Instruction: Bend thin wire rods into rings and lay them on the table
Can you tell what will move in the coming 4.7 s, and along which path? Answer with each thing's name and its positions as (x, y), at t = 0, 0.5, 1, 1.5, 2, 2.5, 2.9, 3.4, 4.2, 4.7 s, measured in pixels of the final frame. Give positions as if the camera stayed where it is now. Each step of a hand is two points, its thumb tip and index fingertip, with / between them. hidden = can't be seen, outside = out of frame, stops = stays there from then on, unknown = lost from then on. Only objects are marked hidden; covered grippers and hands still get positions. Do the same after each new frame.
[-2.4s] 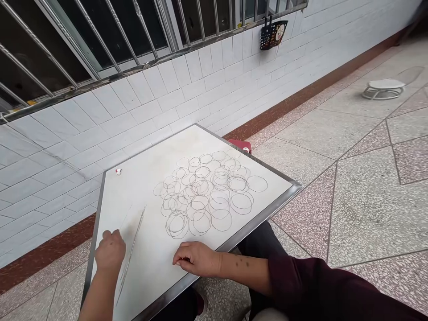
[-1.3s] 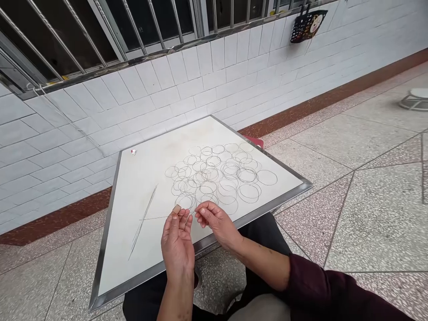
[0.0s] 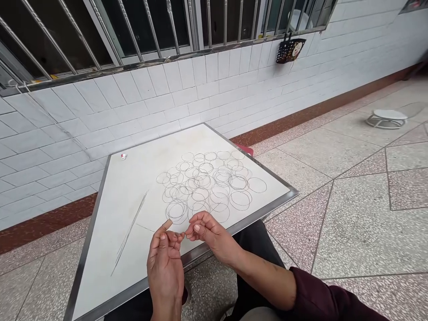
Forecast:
thin metal wire: (167, 235) (183, 236) (185, 239) (185, 237) (180, 248) (180, 245) (182, 243) (188, 245) (192, 245) (195, 244)
left hand: (165, 231)/(167, 222) (179, 235)/(182, 224) (183, 237)/(187, 224) (188, 241)/(198, 242) (173, 241)/(184, 229) (181, 242)/(172, 223) (182, 243)/(181, 225) (184, 246)/(189, 247) (191, 243)/(199, 259) (196, 248)/(201, 254)
right hand: (194, 225)/(191, 224) (190, 237)/(186, 235) (193, 248)/(189, 249) (195, 257)/(191, 262) (192, 245)/(180, 222) (195, 242)/(177, 236) (196, 245)/(179, 241) (193, 245)/(179, 236) (195, 245)/(189, 242) (197, 242)/(191, 243)

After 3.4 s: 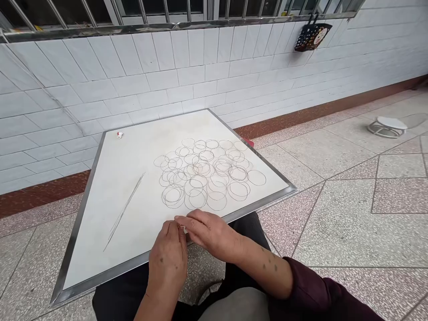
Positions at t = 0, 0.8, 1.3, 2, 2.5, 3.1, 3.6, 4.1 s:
thin metal wire: (185, 229) (189, 230) (192, 229) (194, 230) (200, 237) (206, 242) (209, 243) (205, 240)
left hand: (180, 230)/(185, 231) (188, 228)/(195, 243) (193, 233)/(197, 239) (190, 230)/(197, 235) (193, 232)/(199, 238) (195, 240)/(195, 237) (197, 241)/(195, 238) (196, 244)/(191, 244)
right hand: (190, 230)/(176, 220) (192, 230)/(186, 226) (195, 227)/(188, 227) (197, 228)/(191, 227) (202, 228)/(194, 233) (198, 232)/(193, 233) (198, 232)/(192, 235) (196, 226)/(193, 232)

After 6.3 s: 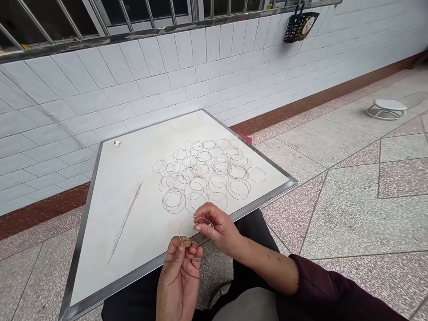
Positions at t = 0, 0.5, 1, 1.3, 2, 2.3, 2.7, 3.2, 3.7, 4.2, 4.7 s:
thin metal wire: (197, 232) (198, 230) (186, 230) (186, 231) (183, 233) (185, 233) (188, 236) (194, 238) (198, 243) (216, 274) (214, 276)
left hand: (186, 243)/(179, 245) (188, 244)/(181, 243) (177, 245)/(170, 245) (176, 243)/(170, 244) (174, 240)/(168, 243) (176, 242)/(172, 245) (179, 245)/(173, 247) (183, 249)/(179, 250) (189, 258)/(187, 261) (201, 273)/(201, 282) (201, 272)/(203, 283)
right hand: (195, 227)/(196, 220) (197, 218)/(193, 217) (200, 214)/(195, 226) (200, 215)/(197, 225) (198, 221)/(196, 228) (198, 225)/(199, 228) (199, 224)/(197, 230) (201, 228)/(201, 232) (204, 228)/(204, 233) (203, 259)/(194, 265) (204, 268)/(197, 267)

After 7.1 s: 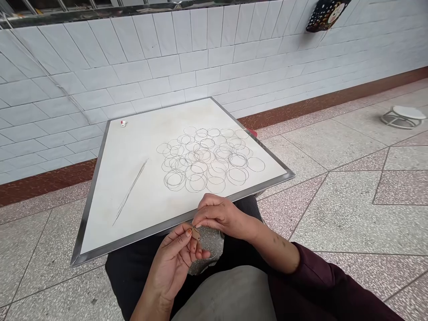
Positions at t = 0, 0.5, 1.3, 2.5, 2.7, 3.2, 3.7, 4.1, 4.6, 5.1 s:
thin metal wire: (207, 235) (207, 236) (206, 238) (206, 238) (206, 238) (206, 238) (202, 232) (199, 227) stops
left hand: (193, 230)/(192, 241) (194, 227)/(197, 234) (195, 230)/(193, 243) (199, 232)/(200, 238) (199, 234)/(199, 240) (198, 235)/(199, 243) (192, 234)/(189, 239) (186, 233)/(184, 236) (187, 238)/(185, 242) (185, 237)/(182, 242)
right hand: (197, 226)/(192, 225) (197, 229)/(192, 228) (198, 232)/(194, 231) (198, 233)/(195, 236) (198, 236)/(196, 234) (198, 232)/(195, 233) (199, 224)/(190, 223) (196, 220)/(190, 212) (197, 214)/(191, 208) (199, 208)/(194, 210)

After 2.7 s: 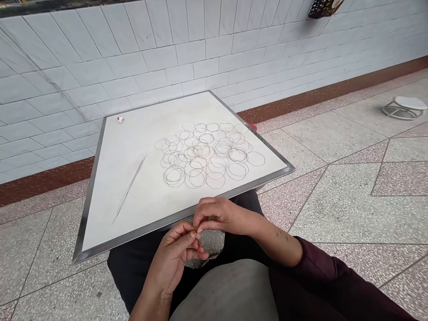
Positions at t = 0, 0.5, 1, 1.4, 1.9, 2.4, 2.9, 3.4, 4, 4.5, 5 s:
thin metal wire: (206, 235) (205, 234) (201, 228) (198, 223) (197, 222) (196, 221) (192, 220) (188, 214) (170, 187) (180, 154) (183, 150)
left hand: (199, 231)/(198, 237) (198, 231)/(199, 240) (191, 231)/(189, 236) (186, 230)/(184, 233) (186, 235)/(184, 239) (185, 234)/(182, 239) (180, 229)/(175, 230) (175, 225)/(168, 228) (162, 194)/(157, 194) (170, 148)/(168, 153) (174, 146)/(176, 148)
right hand: (197, 233)/(195, 230) (198, 229)/(194, 229) (198, 220)/(190, 220) (196, 217)/(189, 209) (196, 211)/(190, 205) (198, 205)/(193, 207) (205, 192)/(195, 197) (202, 193)/(196, 205) (182, 186)/(182, 191) (188, 148)/(190, 152) (186, 146)/(189, 151)

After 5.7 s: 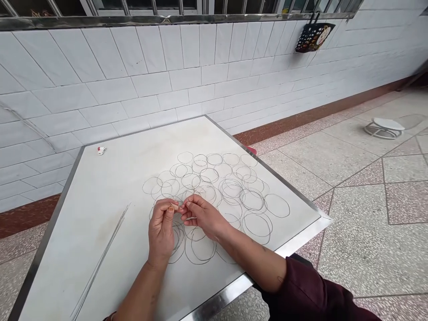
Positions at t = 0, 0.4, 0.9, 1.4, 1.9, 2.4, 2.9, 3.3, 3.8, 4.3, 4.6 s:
left hand: (172, 207)/(172, 211) (166, 204)/(169, 206) (165, 204)/(165, 209) (167, 204)/(165, 209) (166, 205)/(165, 209) (167, 205)/(165, 208) (167, 205)/(164, 209) (168, 205)/(164, 209) (167, 204)/(164, 209) (169, 205)/(167, 210) (171, 205)/(170, 211)
right hand: (184, 201)/(186, 207) (183, 203)/(185, 200) (184, 208)/(182, 212) (183, 210)/(184, 215) (184, 210)/(183, 215) (186, 211)/(183, 213) (190, 211)/(179, 216) (186, 219)/(179, 218) (181, 219)/(182, 219) (190, 208)/(192, 210) (185, 222)/(186, 196)

